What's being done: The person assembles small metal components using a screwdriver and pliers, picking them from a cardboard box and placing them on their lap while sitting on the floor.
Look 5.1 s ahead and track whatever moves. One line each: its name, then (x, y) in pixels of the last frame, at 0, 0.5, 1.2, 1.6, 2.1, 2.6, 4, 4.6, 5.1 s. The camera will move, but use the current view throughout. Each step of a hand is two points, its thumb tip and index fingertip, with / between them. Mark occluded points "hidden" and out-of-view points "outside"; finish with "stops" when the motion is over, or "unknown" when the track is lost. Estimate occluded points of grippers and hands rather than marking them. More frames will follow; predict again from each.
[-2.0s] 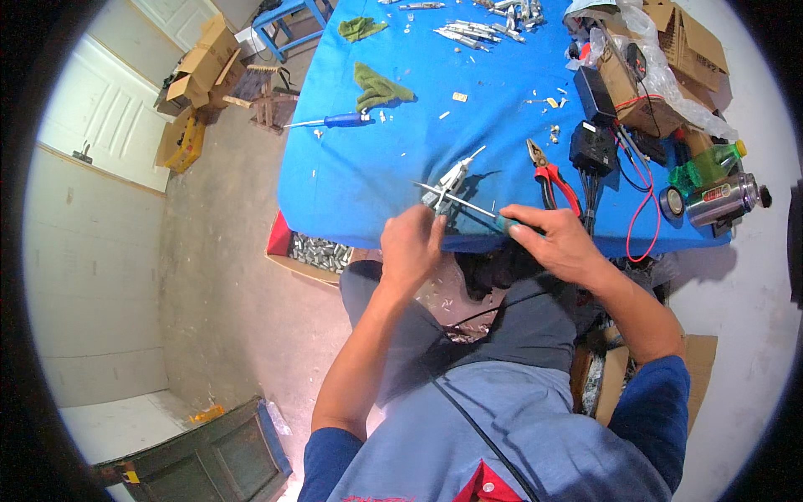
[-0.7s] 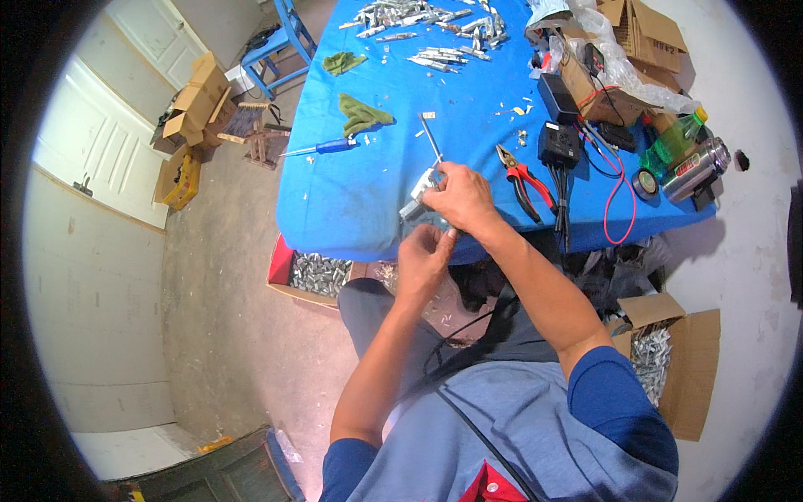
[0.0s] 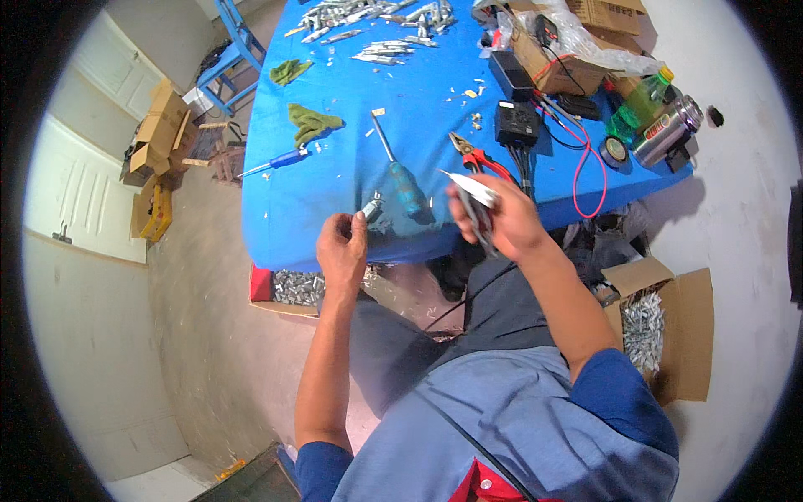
white plastic casing pieces: (473, 195) (679, 335) hidden hidden hidden hidden hidden hidden hidden
small cylindrical metal motor: (370, 210) (370, 210) (370, 212) (371, 211) (362, 217) (363, 224) (429, 324) (441, 319) (443, 297)
tiny metal fitting: hidden hidden hidden hidden hidden (584, 245) (500, 312) (446, 314) hidden
left hand: (359, 214)/(352, 228) (350, 199)/(343, 211) (373, 215)/(357, 218) (376, 216)/(359, 219) (371, 212)/(356, 218) (371, 213)/(357, 221) (449, 325)/(436, 325) (452, 321)/(439, 322) (442, 308)/(436, 314)
right hand: (484, 177)/(454, 192) (695, 327)/(691, 324) (387, 199)/(372, 188) (386, 201)/(381, 196) (374, 203)/(365, 196) (583, 246)/(576, 234) (506, 313)/(492, 303) (446, 322)/(442, 317) (438, 288)/(438, 290)

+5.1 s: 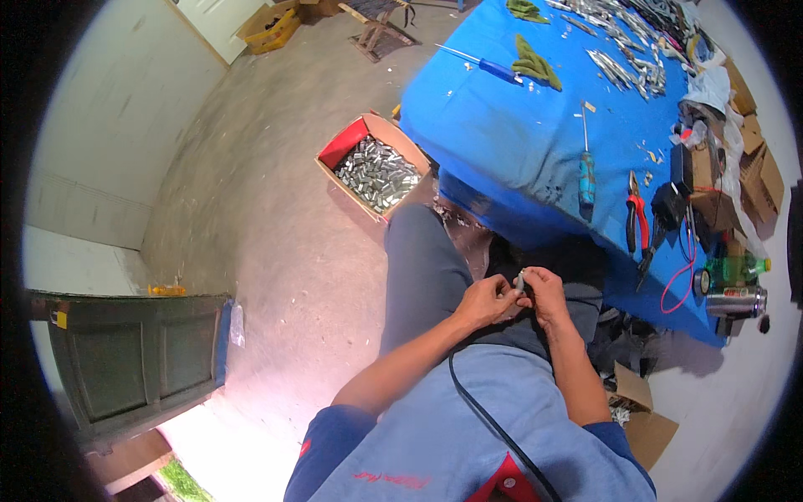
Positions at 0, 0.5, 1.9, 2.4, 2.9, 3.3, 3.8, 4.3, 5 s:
long white motor assembly: hidden hidden (616, 69) (616, 69) (605, 68) (604, 63) (549, 167) (540, 175) (545, 173)
left hand: (517, 292)/(503, 293) (492, 274)/(488, 283) (458, 237)/(446, 238) (466, 247)/(455, 247) (465, 246)/(451, 248) (467, 240)/(454, 243) (461, 219)/(461, 235) (469, 173)/(480, 196) (499, 172)/(499, 192)
right hand: (523, 273)/(519, 275) (442, 181)/(437, 186) (620, 191)/(621, 183) (625, 111)/(623, 109) (611, 87)/(617, 85) (615, 89)/(613, 89) (572, 168)/(568, 161) (562, 166)/(559, 158) (586, 189)/(594, 181)

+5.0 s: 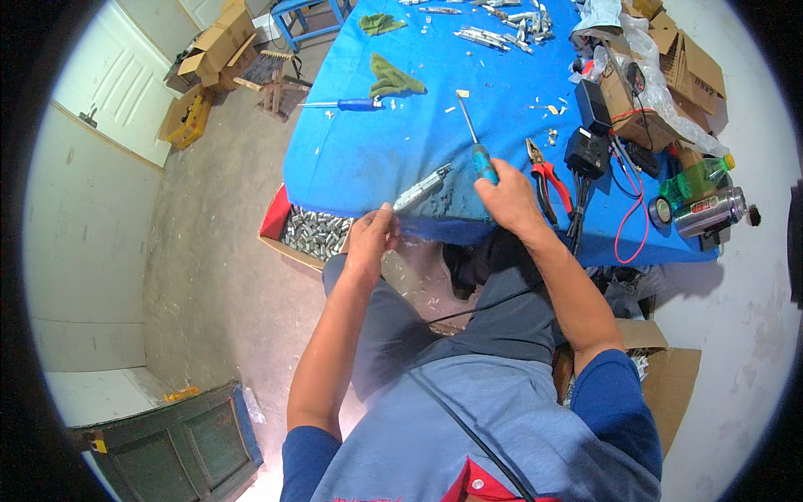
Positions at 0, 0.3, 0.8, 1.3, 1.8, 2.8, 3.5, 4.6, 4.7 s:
teal-handled screwdriver: (479, 151) (513, 190) (491, 250) (488, 249) (490, 242) (482, 220) (478, 214) (468, 221) (470, 219)
long white motor assembly: (419, 191) (420, 191) (419, 191) (418, 192) (418, 191) (409, 187) (414, 171) (413, 162) (414, 162)
left hand: (387, 204)/(396, 222) (387, 205)/(393, 221) (386, 203)/(393, 224) (391, 209)/(401, 229) (393, 210)/(403, 230) (388, 211)/(386, 222) (407, 187)/(392, 182) stops
right hand: (482, 180)/(491, 166) (527, 219)/(524, 201) (516, 282)/(519, 254) (515, 275)/(512, 256) (522, 261)/(515, 242) (514, 234)/(507, 214) (506, 244)/(497, 220) (489, 255)/(486, 234) (488, 254)/(486, 231)

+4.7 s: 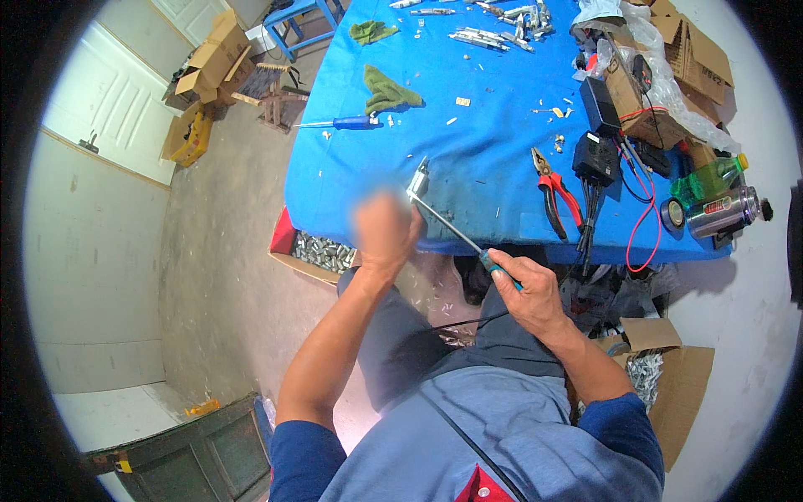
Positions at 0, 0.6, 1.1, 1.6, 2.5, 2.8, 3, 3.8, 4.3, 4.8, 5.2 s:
teal-handled screwdriver: (476, 247) (484, 242) (484, 238) (476, 250) (478, 250) (473, 246) (474, 244) (493, 246) (461, 256) (443, 218) (430, 223)
long white motor assembly: (417, 184) (418, 183) (419, 184) (417, 186) (419, 185) (418, 184) (419, 183) (410, 181) (417, 205) (425, 211) (420, 218)
left hand: (412, 205)/(398, 202) (412, 208)/(402, 201) (411, 208)/(401, 201) (412, 208)/(399, 208) (416, 205)/(402, 207) (416, 206)/(402, 208) (417, 206)/(402, 207) (399, 195)/(394, 210) (404, 216)/(419, 235) (416, 226)/(432, 235) (419, 231)/(434, 234)
right hand: (497, 274)/(494, 251) (507, 265)/(504, 244) (511, 260)/(504, 238) (495, 269)/(484, 253) (502, 267)/(484, 247) (490, 276)/(488, 246) (492, 275)/(489, 247) (512, 269)/(499, 253) (466, 278)/(463, 258) (435, 263)/(453, 231) (435, 265)/(451, 233)

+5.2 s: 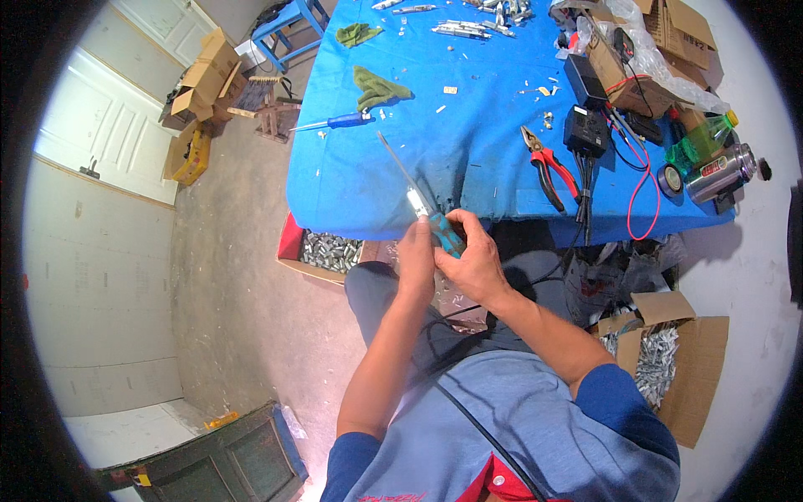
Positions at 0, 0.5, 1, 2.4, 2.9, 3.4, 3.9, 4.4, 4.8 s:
teal-handled screwdriver: (428, 207) (435, 212) (442, 166) (500, 138) (516, 208) (517, 203) (506, 187) (513, 185) (511, 195)
long white motor assembly: (418, 205) (417, 204) (425, 192) (434, 171) (438, 172) (438, 171) (432, 169) stops
left hand: (419, 218)/(434, 220) (423, 214)/(439, 227) (400, 216)/(414, 229) (422, 194)/(405, 190) (426, 195)/(407, 190) (429, 195)/(410, 193) (429, 196)/(413, 198) stops
right hand: (436, 248)/(449, 215) (447, 251)/(456, 221) (467, 200)/(456, 181) (513, 165)/(514, 146) (547, 225)/(537, 206) (550, 220)/(537, 202) (536, 204)/(523, 190) (541, 185)/(528, 184) (537, 211)/(527, 196)

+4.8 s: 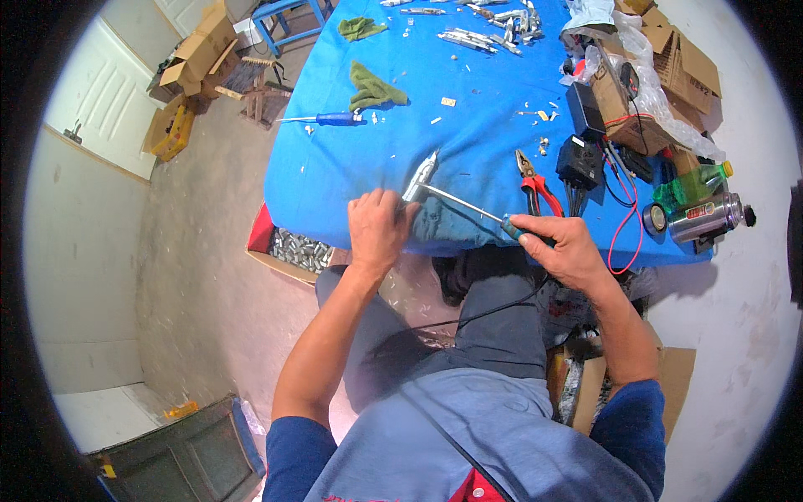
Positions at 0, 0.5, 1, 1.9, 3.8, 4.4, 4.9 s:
teal-handled screwdriver: (499, 221) (501, 215) (501, 211) (501, 218) (398, 199) (502, 238) (490, 274)
long white motor assembly: (420, 178) (421, 179) (419, 181) (419, 185) (416, 228) (409, 221) (407, 219)
left hand: (413, 208)/(396, 210) (414, 210)/(397, 213) (414, 211)/(396, 214) (416, 214)/(395, 216) (417, 239)/(397, 230) (399, 242)/(384, 243) (402, 240)/(386, 246)
right hand: (524, 240)/(515, 223) (527, 240)/(519, 217) (531, 228)/(518, 210) (527, 224)/(513, 217) (444, 223)/(425, 209) (537, 271)/(525, 241) (520, 300)/(509, 273)

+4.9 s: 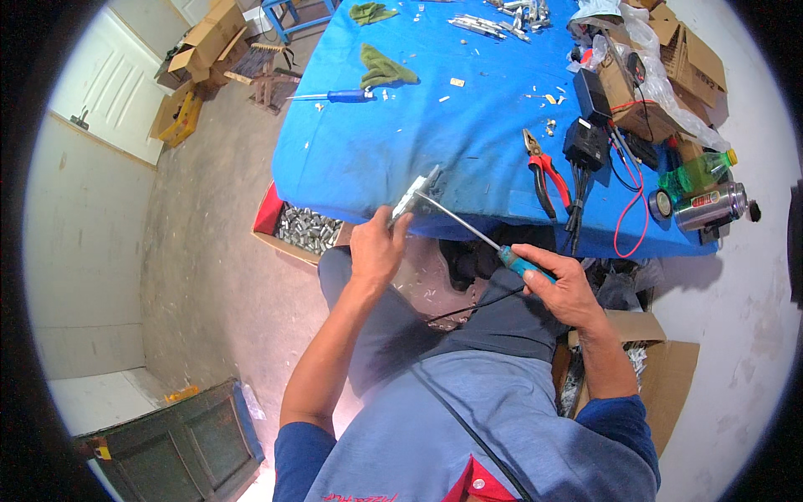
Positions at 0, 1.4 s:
right hand: (526, 274)/(515, 248) (524, 256)/(507, 234)

